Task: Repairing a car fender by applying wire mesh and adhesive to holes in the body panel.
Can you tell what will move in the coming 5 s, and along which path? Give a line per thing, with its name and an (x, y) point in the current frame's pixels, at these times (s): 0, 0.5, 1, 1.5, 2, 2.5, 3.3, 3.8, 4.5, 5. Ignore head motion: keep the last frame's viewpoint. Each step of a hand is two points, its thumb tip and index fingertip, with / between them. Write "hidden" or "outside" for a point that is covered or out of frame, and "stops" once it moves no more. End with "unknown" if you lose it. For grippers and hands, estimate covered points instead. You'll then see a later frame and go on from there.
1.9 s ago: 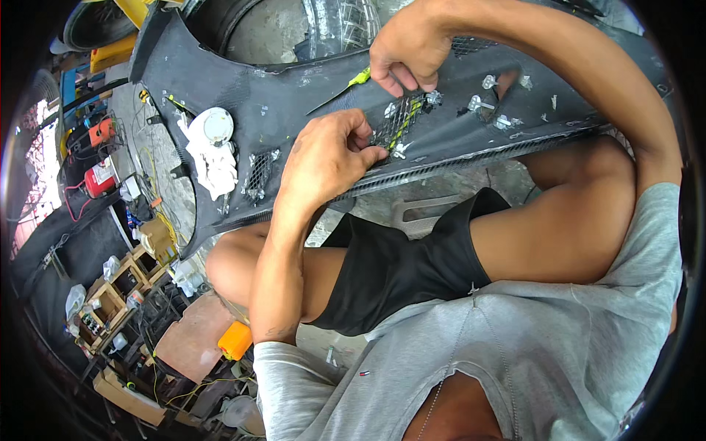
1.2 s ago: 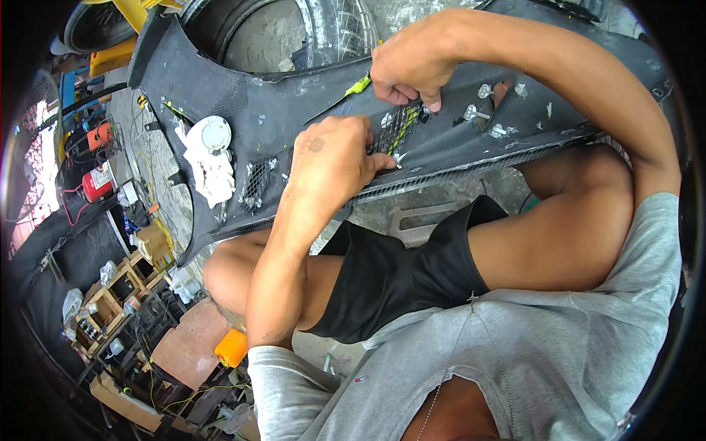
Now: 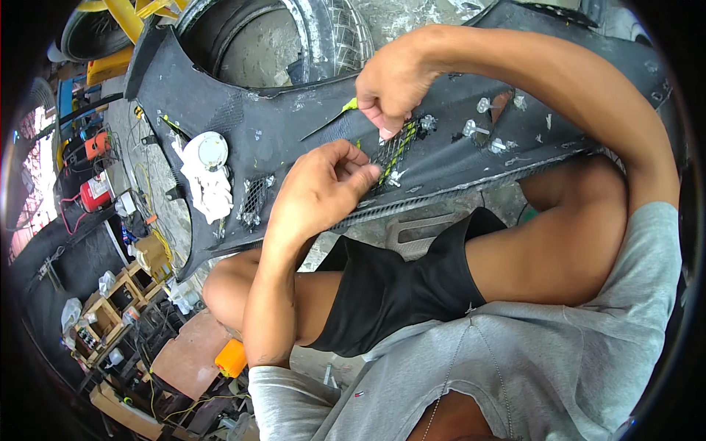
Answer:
black wire mesh strip: (395, 150) (397, 146) (402, 137) (399, 136) (388, 153) (389, 153) (400, 162) (385, 159) (317, 172) (317, 172)
black wire mesh strip: (465, 75) (465, 75) (465, 75) (465, 75) (465, 75) (465, 75) (465, 75) (465, 75) (485, 64) (498, 132)
left hand: (371, 171)/(357, 171) (387, 184)/(373, 147) (380, 190)/(379, 183) (380, 186)/(389, 177) (363, 184)/(369, 147) (364, 183)/(358, 175) (371, 188)/(366, 178) (361, 173)/(361, 169) (308, 129)/(298, 107) (458, 152)/(446, 151)
right hand: (396, 137)/(394, 123) (429, 115)/(394, 98) (435, 114)/(412, 104) (433, 120)/(416, 107) (420, 113)/(410, 101) (417, 108)/(402, 116) (440, 131)/(417, 126) (432, 96)/(413, 95) (498, 60)/(482, 53) (503, 93)/(471, 73)

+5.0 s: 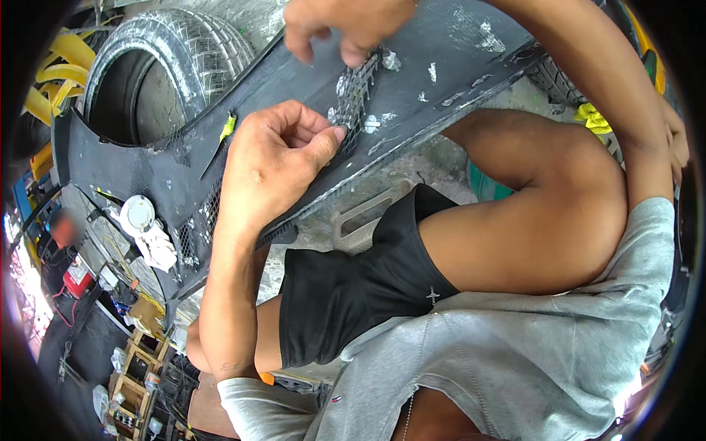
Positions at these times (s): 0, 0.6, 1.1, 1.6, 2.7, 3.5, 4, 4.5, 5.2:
black wire mesh strip: (354, 99) (337, 104) (349, 105) (363, 107) (366, 112) (367, 107) (374, 102) (366, 91) (371, 95)
left hand: (335, 136)/(323, 140) (321, 142)/(311, 147) (335, 145)/(322, 148) (346, 153)/(331, 153) (348, 152)/(337, 154) (348, 148)/(337, 155) (352, 147)/(342, 153) (357, 136)/(345, 137) (354, 148)/(340, 159)
right hand: (357, 50)/(319, 46) (309, 17)/(283, 14) (500, 77)/(460, 18) (497, 113)/(465, 95) (489, 105)/(470, 94) (502, 117)/(466, 87) (418, 40)/(399, 35) (390, 61)/(375, 59) (392, 62)/(378, 59)

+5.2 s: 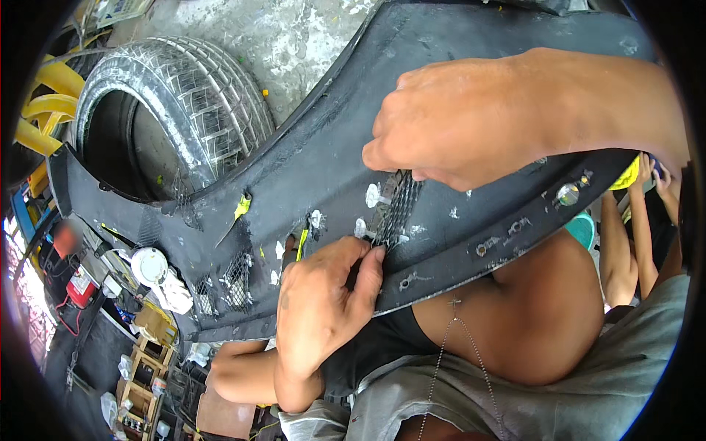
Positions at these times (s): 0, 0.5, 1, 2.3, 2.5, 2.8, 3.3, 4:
black wire mesh strip: (400, 205) (392, 207) (394, 213) (401, 212) (400, 213) (395, 218) (395, 218) (385, 215)
right hand: (425, 164)/(410, 156) (425, 159)/(401, 150) (427, 166)/(397, 164) (433, 163)/(401, 156) (430, 187)/(399, 171) (429, 200)/(400, 166) (419, 201)/(397, 164) (410, 184)/(390, 154)

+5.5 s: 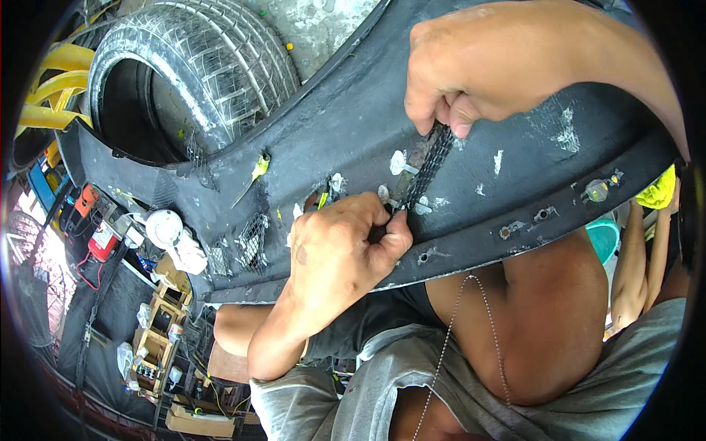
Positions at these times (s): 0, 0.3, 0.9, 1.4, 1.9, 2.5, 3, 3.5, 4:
black wire mesh strip: (428, 165) (424, 163) (423, 167) (422, 163) (423, 161) (422, 156) (418, 157) (417, 152) (425, 142)
left hand: (401, 220)/(373, 227) (396, 219)/(371, 227) (397, 226)/(378, 229) (398, 202)/(393, 190) (410, 192)/(395, 188) (410, 185)/(389, 179) (402, 180)/(374, 189) (396, 174)/(383, 112) (428, 146)/(423, 115)
right hand: (473, 126)/(447, 122) (467, 125)/(440, 121) (450, 119)/(429, 134) (443, 117)/(412, 133) (432, 117)/(416, 129) (438, 130)/(425, 134) (456, 124)/(443, 125) (430, 90)/(419, 81) outside

